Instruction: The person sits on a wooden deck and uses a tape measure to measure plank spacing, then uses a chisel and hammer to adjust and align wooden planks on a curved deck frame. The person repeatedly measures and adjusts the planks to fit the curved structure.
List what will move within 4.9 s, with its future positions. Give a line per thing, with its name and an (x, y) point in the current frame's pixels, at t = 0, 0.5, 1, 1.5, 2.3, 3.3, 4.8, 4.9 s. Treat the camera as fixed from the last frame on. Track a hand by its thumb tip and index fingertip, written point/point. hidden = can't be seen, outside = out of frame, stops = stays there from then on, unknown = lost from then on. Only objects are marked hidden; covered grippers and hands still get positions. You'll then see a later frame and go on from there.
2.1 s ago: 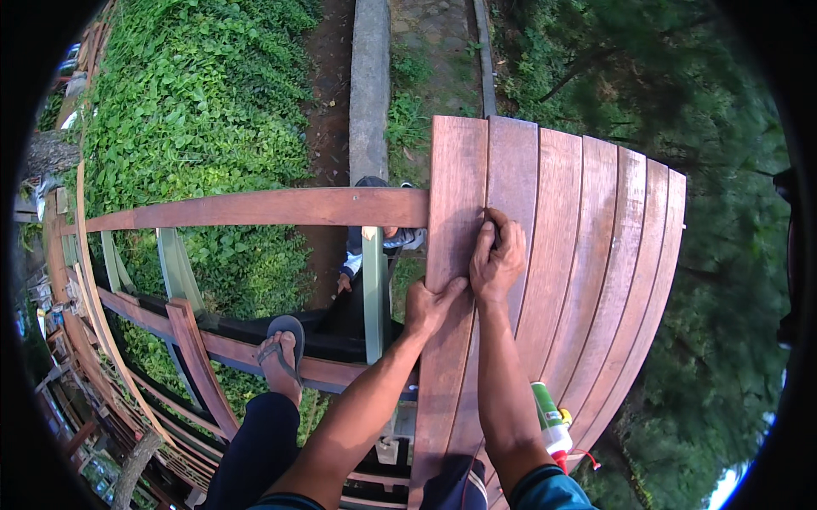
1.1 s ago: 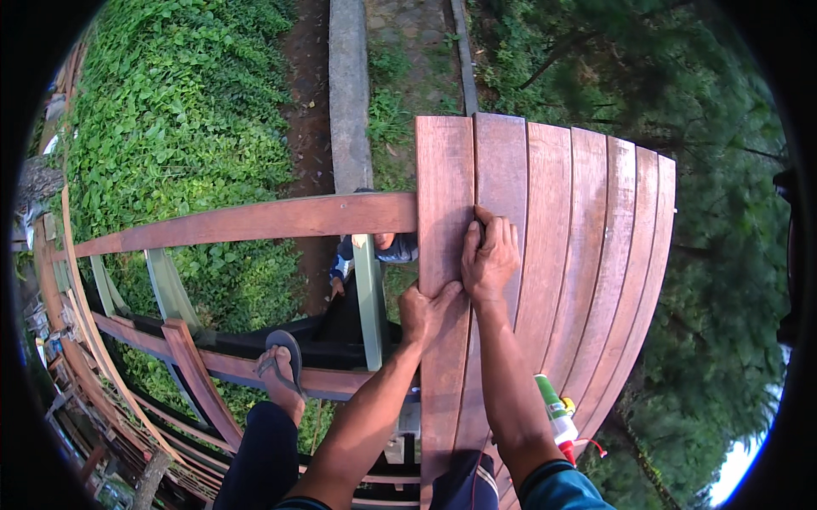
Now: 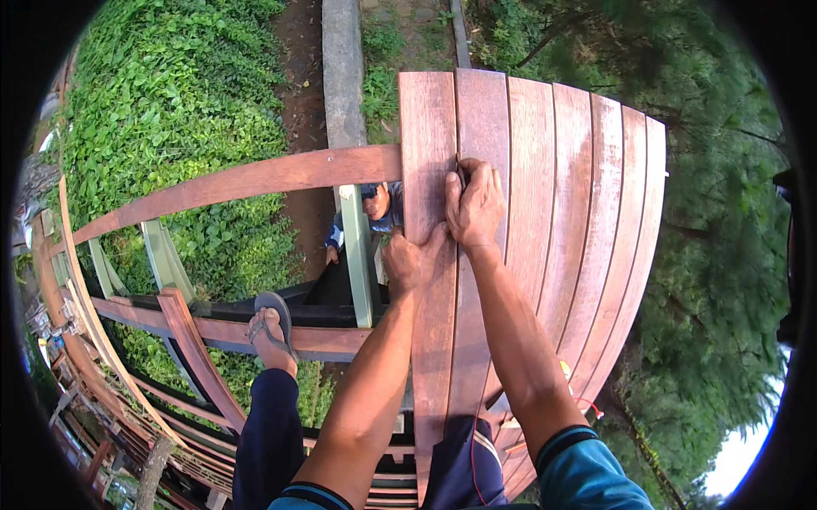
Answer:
left hand: (442, 227)/(407, 235) (442, 230)/(411, 236) (447, 231)/(414, 239) (445, 235)/(414, 246) (451, 233)/(403, 233) (450, 231)/(405, 231) (444, 196)/(428, 174) (444, 197)/(428, 174)
right hand: (453, 172)/(464, 161) (456, 175)/(462, 170) (458, 175)/(463, 170) (458, 176)/(465, 172) (463, 174)/(468, 168) (462, 169)/(468, 165) (470, 173)/(479, 168) (471, 174)/(479, 169)

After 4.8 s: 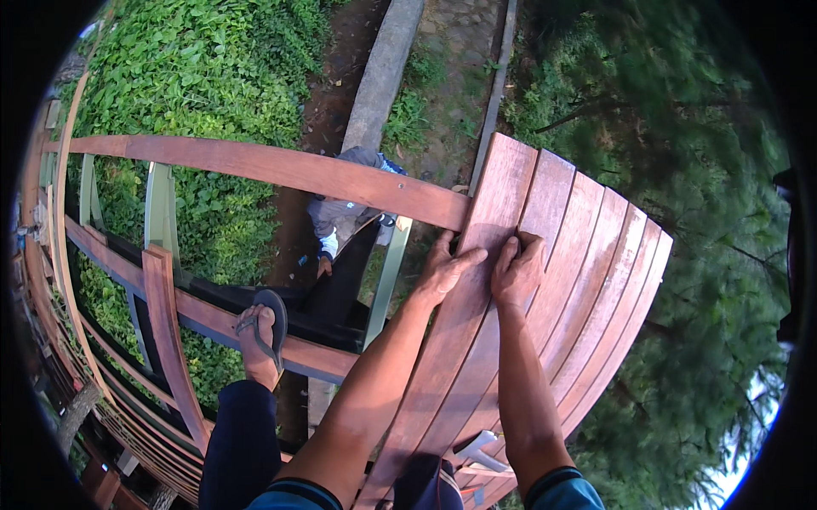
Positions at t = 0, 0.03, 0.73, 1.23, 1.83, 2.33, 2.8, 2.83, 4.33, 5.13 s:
long reddish wooden deck plank: (457, 312) (456, 312) (453, 313) (466, 313) (464, 325) (468, 325) (466, 331) (465, 334) (440, 331) (436, 331)
small dark wooden spacer stick: (518, 237) (518, 236) (516, 233) hidden hidden hidden hidden hidden (511, 231) (507, 252)
left hand: (486, 251)/(469, 223) (486, 252)/(470, 223) (463, 306)/(433, 317) (468, 298)/(444, 307) (474, 301)/(445, 311) (475, 299)/(444, 308) (475, 300)/(446, 311) (475, 300)/(446, 312) (457, 301)/(429, 313) (456, 304)/(425, 313)
right hand: (514, 237)/(521, 235) (514, 239)/(521, 236) (512, 234)/(520, 231) (522, 221)/(528, 219) (525, 226)/(535, 224) (528, 221)/(538, 222) (529, 223)/(538, 226) (528, 224)/(537, 226) (511, 237)/(512, 234) (503, 252)/(506, 252)

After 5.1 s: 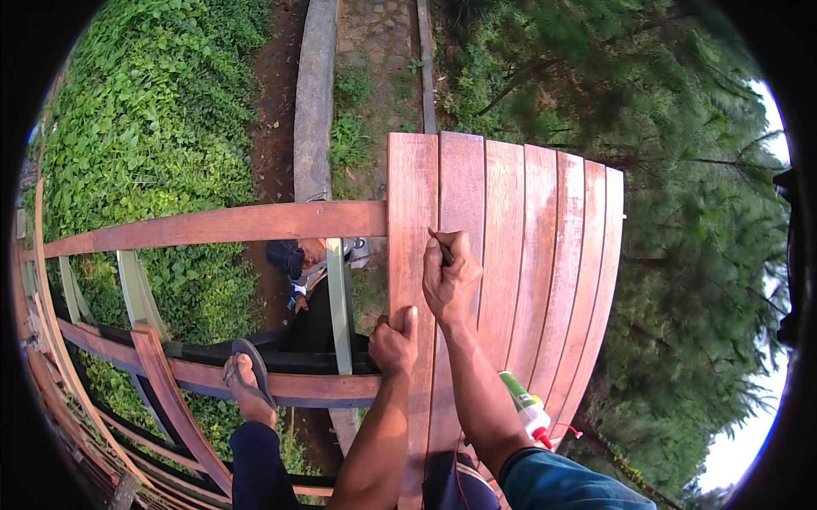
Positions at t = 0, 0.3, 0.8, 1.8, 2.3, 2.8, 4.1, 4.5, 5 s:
yellow tape measure: (526, 409) (526, 409) (526, 409) (526, 409) (526, 409) (525, 406) outside (343, 303) (358, 217)
long reddish wooden deck plank: (414, 338) (411, 336) (371, 327) (350, 306) stops
small dark wooden spacer stick: (440, 245) (495, 294) hidden hidden hidden hidden hidden hidden hidden
left hand: (416, 308)/(392, 324) (414, 305)/(393, 322) (403, 292)/(380, 303) outside outside outside (330, 473)/(320, 464) (356, 263)/(337, 261) (377, 200)/(355, 196)
right hand: (437, 246)/(440, 245) (494, 291)/(495, 291) (422, 353)/(430, 348) (525, 410)/(538, 395) (522, 414)/(535, 397) (507, 397)/(525, 374) (641, 369)/(627, 373) (561, 305)/(576, 297) (563, 312)/(575, 303)

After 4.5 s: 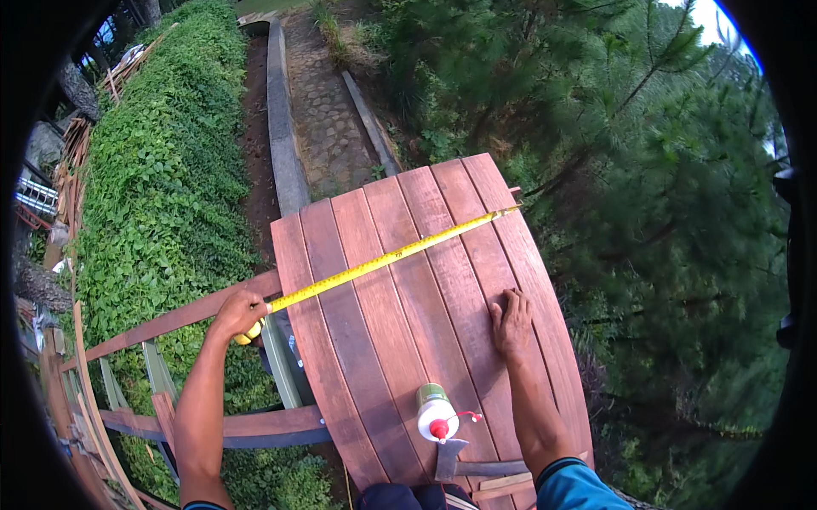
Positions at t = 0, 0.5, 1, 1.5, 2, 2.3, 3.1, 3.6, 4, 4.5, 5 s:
yellow tape measure: (249, 330) (262, 280) (256, 281) (258, 276) (265, 271) (265, 271) (266, 271) (263, 393) outside outside hidden
left hand: (266, 311)/(258, 314) (285, 271)/(274, 274) (276, 275)/(261, 271) (277, 271)/(267, 268) (281, 269)/(272, 267) (282, 267)/(273, 266) (284, 266)/(272, 265) (281, 366)/(284, 380) (308, 492)/(331, 501) outside outside
right hand: (491, 305)/(506, 290) (498, 311)/(511, 296) (508, 306)/(522, 291) (511, 301)/(527, 288) (514, 298)/(532, 284) (515, 296)/(533, 283) (514, 296)/(531, 281) (510, 300)/(518, 287) (442, 477)/(430, 462) outside unknown

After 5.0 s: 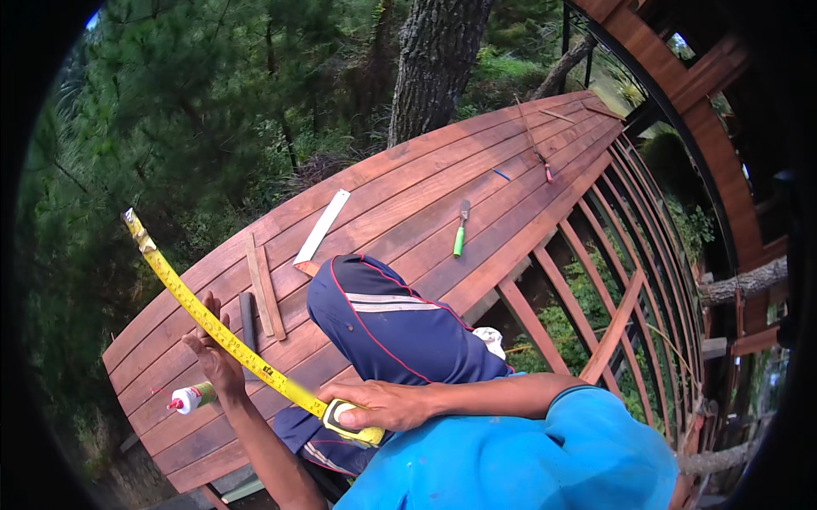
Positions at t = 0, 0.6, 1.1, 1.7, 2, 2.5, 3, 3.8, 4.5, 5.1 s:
yellow tape measure: (354, 422) (646, 317) (570, 331) (619, 308) (564, 253) (499, 204) (546, 254) (546, 265) (520, 218) (528, 219)
left hand: (182, 340)/(205, 300) (359, 311)/(335, 293) (358, 316)/(326, 293) (358, 299)/(327, 290) (390, 291)/(352, 290) (368, 299)/(338, 294) (349, 304)/(318, 299) (348, 302)/(317, 298) (377, 154)/(348, 138) (531, 156)/(493, 122)
right hand: (327, 420)/(310, 403) (666, 304)/(650, 294) (577, 316)/(570, 314) (618, 296)/(617, 291) (557, 246)/(557, 245) (496, 194)/(494, 201) (541, 253)/(539, 248) (543, 265)/(541, 258) (521, 213)/(515, 211) (531, 213)/(522, 212)

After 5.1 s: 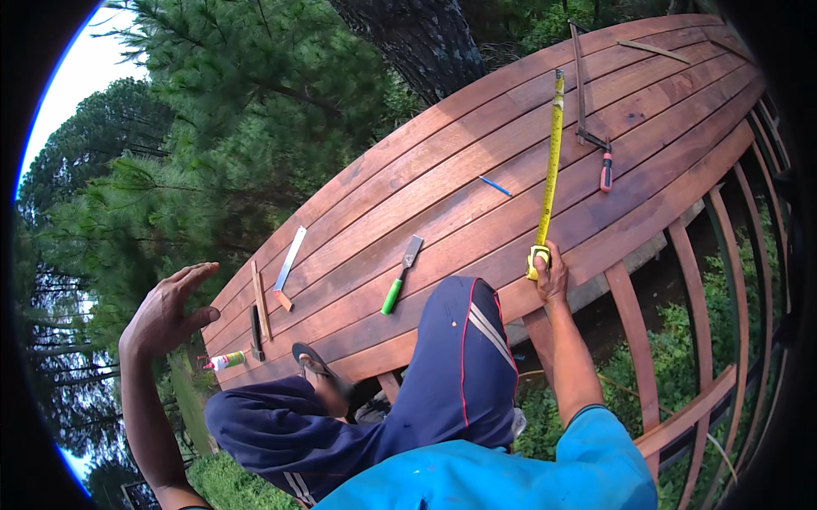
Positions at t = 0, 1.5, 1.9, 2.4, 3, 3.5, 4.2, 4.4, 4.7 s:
yellow tape measure: (539, 261) (549, 354) (549, 359) (550, 362) (552, 364) (541, 358) (545, 355) (542, 358) (536, 373)
left hand: (222, 319)/(211, 263) (452, 262)/(492, 229) (522, 264)/(536, 225) (575, 297)/(596, 247) (568, 292)/(594, 253) (540, 293)/(582, 247) (551, 290)/(580, 246) (604, 274)/(613, 230) (616, 270)/(631, 232)
right hand: (536, 258)/(544, 241) (539, 357)/(554, 338) (538, 364)/(554, 346) (540, 366)/(556, 348) (542, 370)/(559, 346) (532, 365)/(547, 342) (535, 357)/(547, 344) (533, 359)/(545, 344) (526, 374)/(540, 358)

